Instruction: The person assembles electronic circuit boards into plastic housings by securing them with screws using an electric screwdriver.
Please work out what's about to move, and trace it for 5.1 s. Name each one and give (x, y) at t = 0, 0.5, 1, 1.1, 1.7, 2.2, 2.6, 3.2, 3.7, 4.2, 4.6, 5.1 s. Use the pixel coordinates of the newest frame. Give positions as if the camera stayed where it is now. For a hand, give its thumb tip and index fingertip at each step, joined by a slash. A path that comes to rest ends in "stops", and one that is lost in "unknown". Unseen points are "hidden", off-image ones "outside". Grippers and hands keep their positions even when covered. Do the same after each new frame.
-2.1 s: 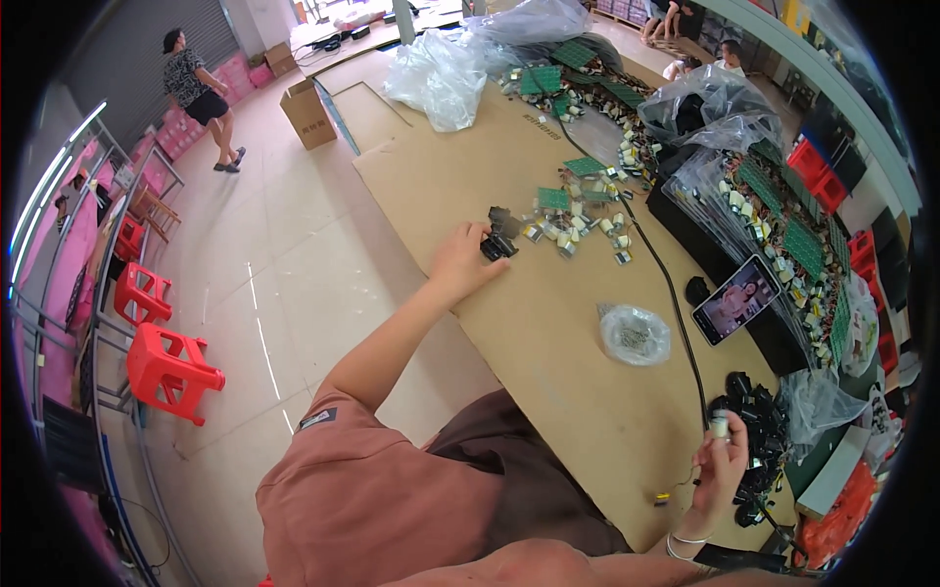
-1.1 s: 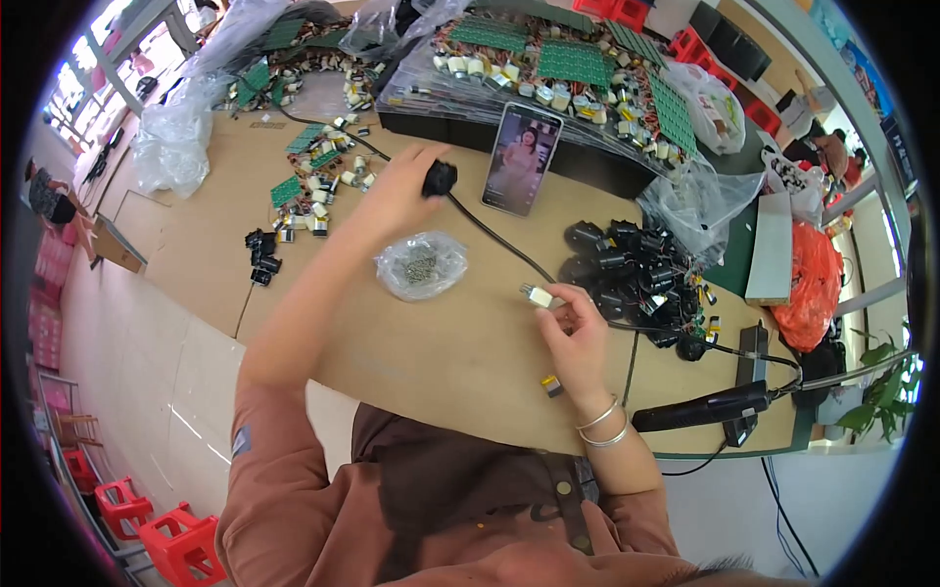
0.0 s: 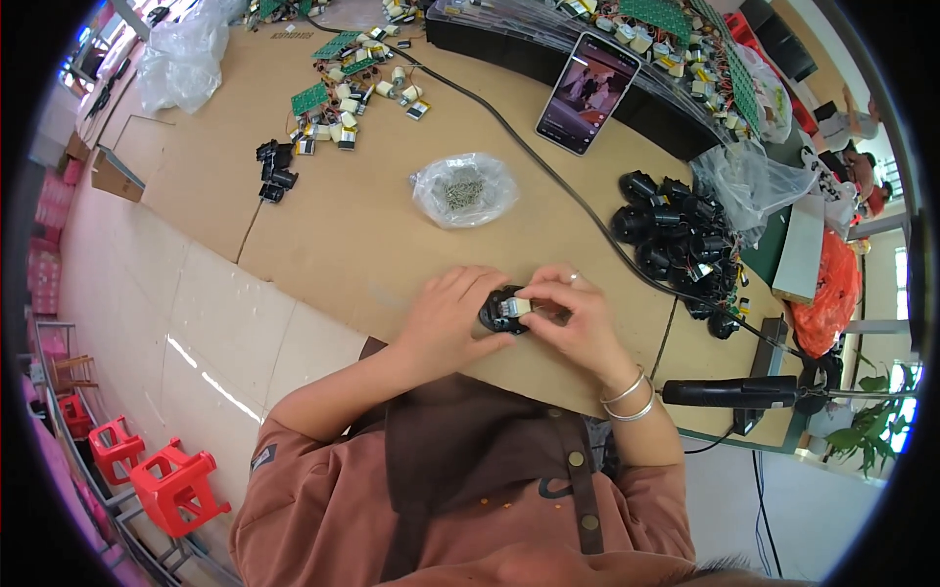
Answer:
small circuit board with wired motor and battery: (517, 307) (515, 308) (514, 306) (513, 304) (553, 309) (553, 309) (553, 309) hidden hidden hidden hidden hidden
small black plastic motor cover: hidden hidden hidden hidden hidden (283, 182) (481, 363) (511, 304) stops
left hand: (507, 335)/(504, 281) (504, 340)/(508, 304) (498, 327)/(503, 304) (477, 275)/(479, 257) (274, 142)/(270, 137) (300, 185)/(278, 173) (474, 386)/(498, 347) (503, 338)/(495, 276) (498, 334)/(502, 289) (497, 332)/(501, 292) (495, 332)/(502, 300) (495, 332)/(499, 289)
right hand: (529, 316)/(527, 292) (526, 314)/(521, 302) (525, 317)/(523, 299) (534, 321)/(535, 296) (627, 345)/(628, 335) (575, 338)/(573, 325) (514, 370)/(498, 355) (537, 316)/(529, 294) (529, 312)/(523, 294) (525, 314)/(527, 296) (521, 319)/(527, 301) (530, 315)/(524, 291)

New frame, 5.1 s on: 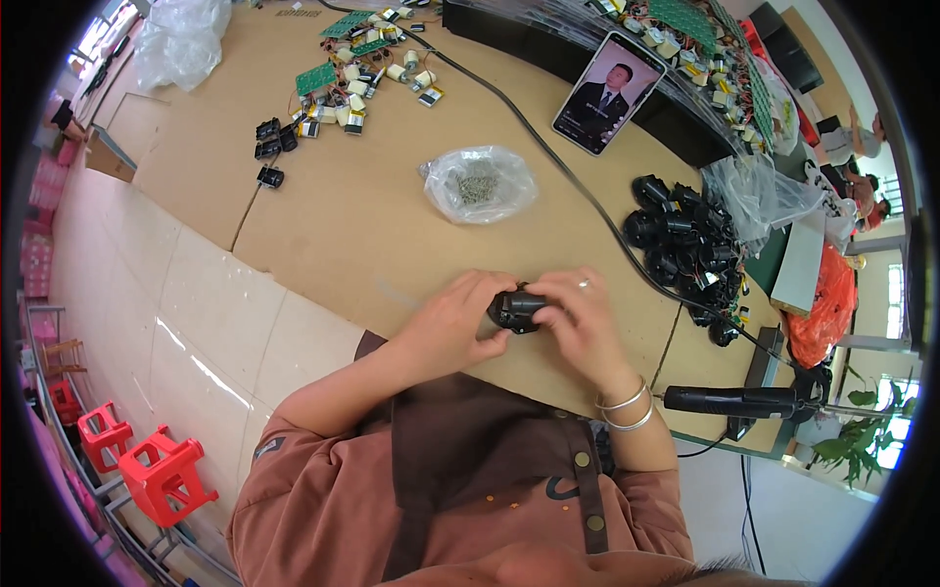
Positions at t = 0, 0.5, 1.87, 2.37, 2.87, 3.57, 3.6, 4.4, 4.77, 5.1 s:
round black plastic housing: (515, 310) (514, 309) (508, 310) (506, 310) (507, 309) (530, 306) (531, 305) (547, 310) (543, 308) (536, 306)
left hand: (503, 331)/(511, 289) (505, 331)/(508, 292) (504, 333)/(509, 285) (505, 332)/(509, 284) (504, 329)/(508, 289) (489, 334)/(503, 289) (487, 333)/(501, 289) (482, 329)/(497, 288) (487, 331)/(501, 289) (492, 330)/(506, 294)
right hand: (541, 316)/(537, 292) (546, 317)/(536, 291) (542, 314)/(529, 290) (538, 316)/(528, 292) (532, 317)/(532, 300) (566, 312)/(553, 303) (567, 311)/(554, 303) (521, 324)/(529, 301) stops

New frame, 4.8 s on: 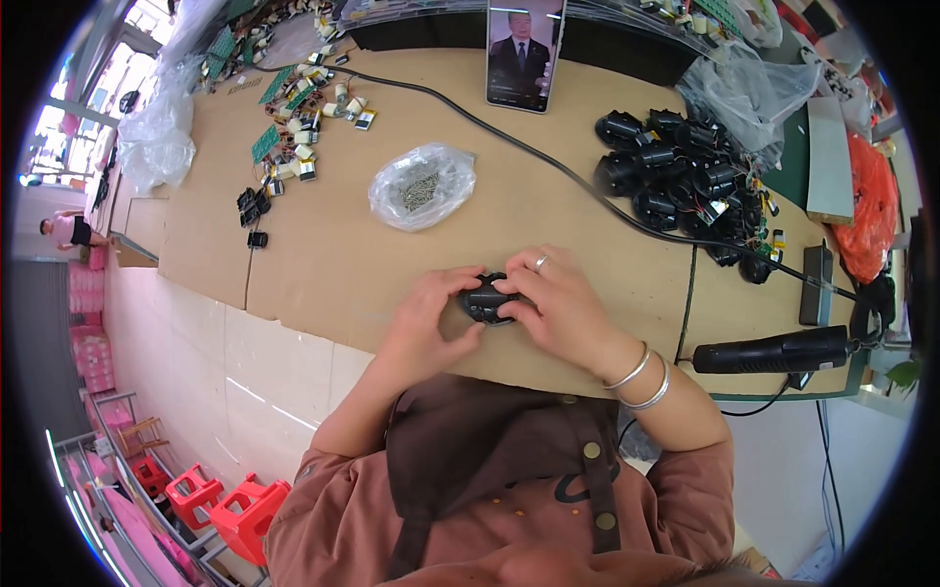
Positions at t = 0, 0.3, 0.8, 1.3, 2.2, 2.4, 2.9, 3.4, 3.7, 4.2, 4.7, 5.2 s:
black electric screwdriver: (773, 352) (773, 352) (773, 352) (773, 352) (773, 352) (773, 352) (789, 333) (717, 258) (695, 344) (698, 352) (684, 344) (672, 329)
left hand: (477, 327)/(474, 283) (480, 326)/(479, 287) (484, 325)/(480, 280) (488, 325)/(480, 275) (487, 324)/(483, 289) (436, 261)/(431, 234) (431, 188)/(430, 180) (477, 233)/(480, 224) (517, 286)/(523, 283) (515, 276)/(527, 288) (434, 249)/(462, 237) (512, 294)/(513, 282)
right hand: (508, 313)/(508, 292) (512, 309)/(510, 286) (513, 305)/(498, 281) (523, 303)/(522, 290) (570, 325)/(564, 317) (775, 386)/(802, 387) (792, 344)/(814, 267) (721, 281)/(750, 128) (743, 430)/(773, 249) (754, 434)/(783, 283) (722, 458)/(786, 280) (733, 425)/(770, 263)

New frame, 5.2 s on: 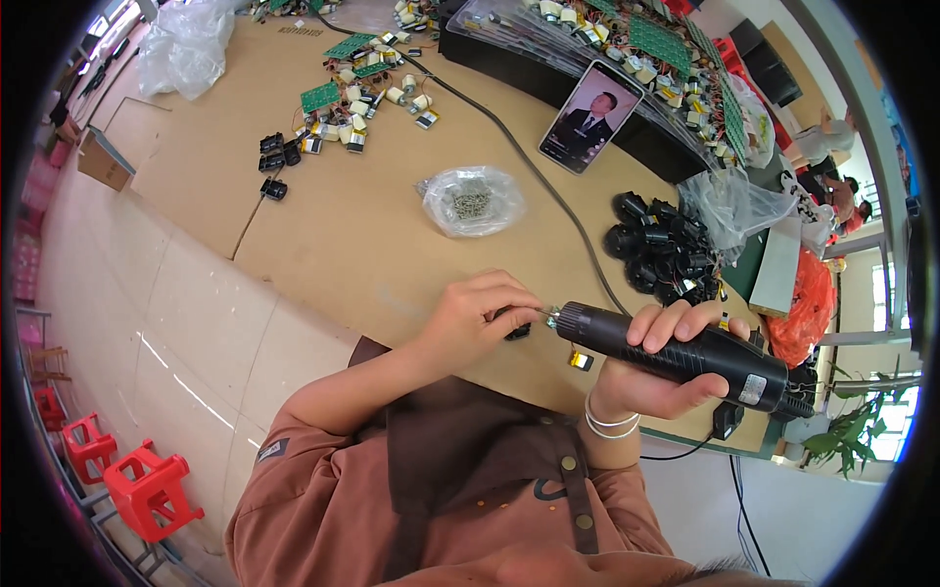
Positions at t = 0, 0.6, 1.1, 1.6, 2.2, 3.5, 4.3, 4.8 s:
black electric screwdriver: (676, 352) (670, 341) (625, 319) (615, 318) (614, 310) (679, 344) (668, 356) (613, 357)
left hand: (535, 314)/(537, 304) (503, 326)/(507, 293) (506, 349)/(515, 320) (507, 350)/(516, 319) (506, 348)/(513, 320) (523, 298)/(525, 296) (530, 303)/(537, 308) (507, 341)/(514, 306)
right hand: (726, 402)/(745, 316) (708, 389)/(730, 303) (631, 338)/(660, 273) (621, 340)/(638, 287) (602, 309)/(616, 275) (736, 371)/(739, 308) (727, 395)/(733, 322) (633, 384)/(655, 311)

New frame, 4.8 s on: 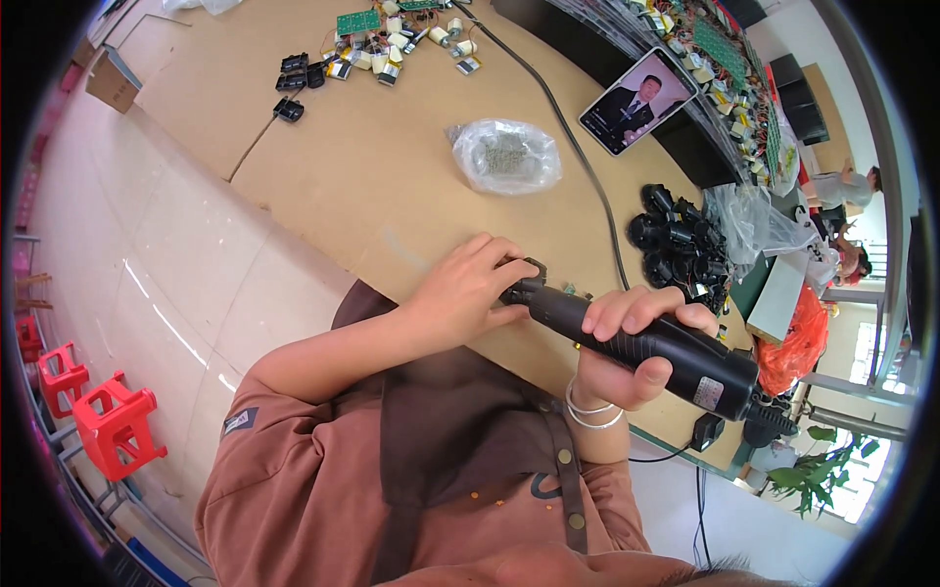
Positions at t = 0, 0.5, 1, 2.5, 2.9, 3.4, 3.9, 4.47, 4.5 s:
round black plastic housing: (523, 280) (525, 277) (522, 278) (708, 290) (758, 303) hidden hidden hidden hidden
small black plastic motor cover: (526, 280) (529, 278) (526, 279) (697, 279) hidden hidden hidden hidden hidden
black electric screwdriver: (646, 345) (642, 330) (631, 331) (706, 415) (700, 397) (732, 386) stops
left hand: (516, 310)/(531, 274) (517, 310)/(534, 271) (517, 311)/(533, 273) (675, 316)/(703, 254) (745, 323)/(755, 294) (612, 212)/(625, 189) (287, 141)/(279, 109) (336, 57)/(337, 29) (341, 39)/(343, 14)
right hand: (665, 378)/(693, 306) (664, 359)/(687, 289) (640, 363)/(667, 295) (720, 426)/(725, 389) (718, 395)/(721, 370) (709, 430)/(722, 423) (490, 356)/(496, 346) (537, 21)/(539, 23) outside

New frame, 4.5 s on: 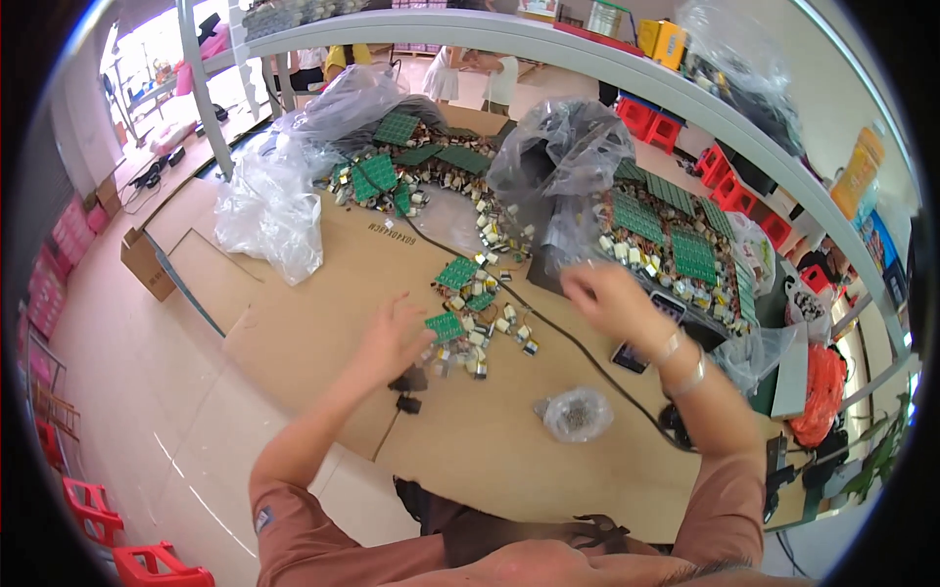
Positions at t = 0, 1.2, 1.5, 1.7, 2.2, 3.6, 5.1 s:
handful of black plastic housings: hidden hidden hidden hidden (544, 171) (522, 201) (543, 334)
clear plastic bag of black housings: (560, 156) (553, 181) (550, 171) (547, 170) (537, 170) (522, 156) (520, 217)
left hand: (426, 336)/(421, 312) (575, 203)/(582, 183) (544, 173)/(537, 182) (535, 169)/(529, 189) (521, 157)/(523, 173) (510, 224)/(493, 210) (538, 351)/(527, 319)
right hand: (572, 295)/(571, 291) (568, 143)/(569, 140) (568, 149)/(569, 145) (568, 150)/(569, 147) (559, 146)/(558, 143) (519, 207)/(521, 209) (522, 195)/(526, 183)

